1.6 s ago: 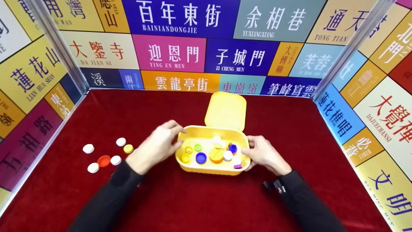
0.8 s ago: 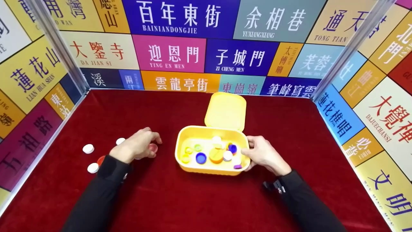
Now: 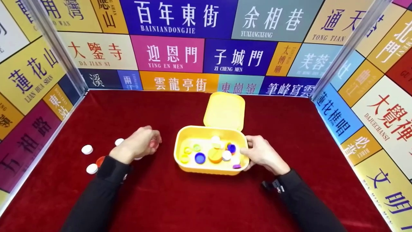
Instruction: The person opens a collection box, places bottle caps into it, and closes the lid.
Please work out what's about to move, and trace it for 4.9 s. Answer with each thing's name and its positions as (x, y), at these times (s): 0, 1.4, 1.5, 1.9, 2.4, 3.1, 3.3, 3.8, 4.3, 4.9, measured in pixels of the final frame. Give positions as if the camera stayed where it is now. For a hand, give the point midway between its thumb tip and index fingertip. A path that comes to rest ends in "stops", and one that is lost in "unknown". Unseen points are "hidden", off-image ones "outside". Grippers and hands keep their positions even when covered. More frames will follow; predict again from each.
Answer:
white bottle cap: (119, 142) (119, 142) (119, 142) (119, 142) (119, 142) (119, 142) hidden hidden hidden (127, 136)

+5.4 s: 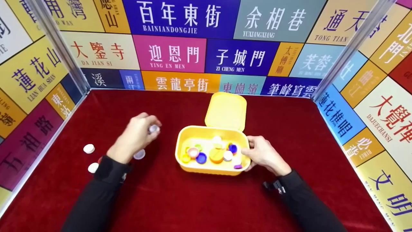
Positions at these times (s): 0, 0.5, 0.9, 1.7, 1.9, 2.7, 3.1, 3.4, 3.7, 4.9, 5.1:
white bottle cap: (154, 130) (183, 142) (192, 152) (193, 163) stops
translucent white bottle cap: (139, 154) (139, 154) (139, 154) (139, 154) (139, 154) (139, 154) (139, 154) (139, 153) (139, 154) (184, 141) (190, 142)
left hand: (163, 126) (193, 140) (202, 150) (202, 149) (200, 146) (167, 135) (151, 149) (150, 152) (150, 152) (193, 138) (198, 140)

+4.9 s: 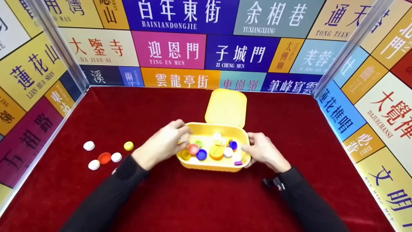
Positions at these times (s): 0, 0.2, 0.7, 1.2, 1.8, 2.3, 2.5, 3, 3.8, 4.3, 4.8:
translucent white bottle cap: (184, 138) (190, 138) stops
small yellow bottle cap: (128, 146) (128, 146) (128, 146) (128, 146) (128, 146) (128, 146) (128, 146) (129, 146) (129, 147) (137, 141) (164, 133)
left hand: (193, 135) (198, 137) (201, 139) (201, 139) (193, 135) (172, 130) (159, 134) (141, 144) (137, 146) (147, 139) (172, 131)

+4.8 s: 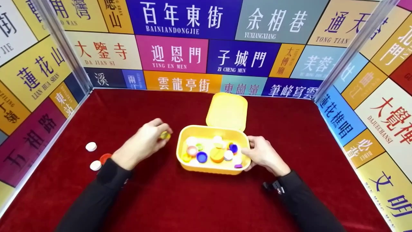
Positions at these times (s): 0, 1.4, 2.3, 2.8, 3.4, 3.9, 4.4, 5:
small yellow bottle cap: (165, 135) (200, 147) stops
white bottle cap: (91, 147) (91, 147) (91, 147) (91, 147) hidden hidden hidden (100, 141)
left hand: (173, 133) (208, 146) (191, 135) (169, 128) (130, 126) (113, 135) (102, 142) (108, 139)

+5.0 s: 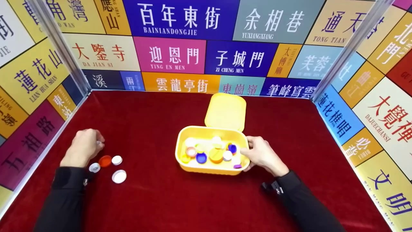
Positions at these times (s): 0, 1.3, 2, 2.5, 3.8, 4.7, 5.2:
white bottle cap: (99, 143) (192, 148) hidden hidden hidden hidden hidden
left hand: (107, 141) (201, 145) (213, 152) (211, 150) (142, 142) (116, 157) (115, 156)

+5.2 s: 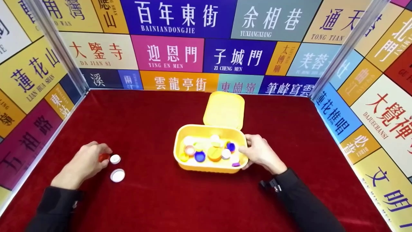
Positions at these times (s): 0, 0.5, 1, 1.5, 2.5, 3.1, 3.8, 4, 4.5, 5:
red bottle cap: (104, 157) (111, 146) (139, 137) (179, 135) (201, 144) stops
left hand: (114, 155) (123, 142) (150, 133) (188, 133) (207, 141) (201, 139) (171, 136) (160, 139) (131, 153) (125, 155)

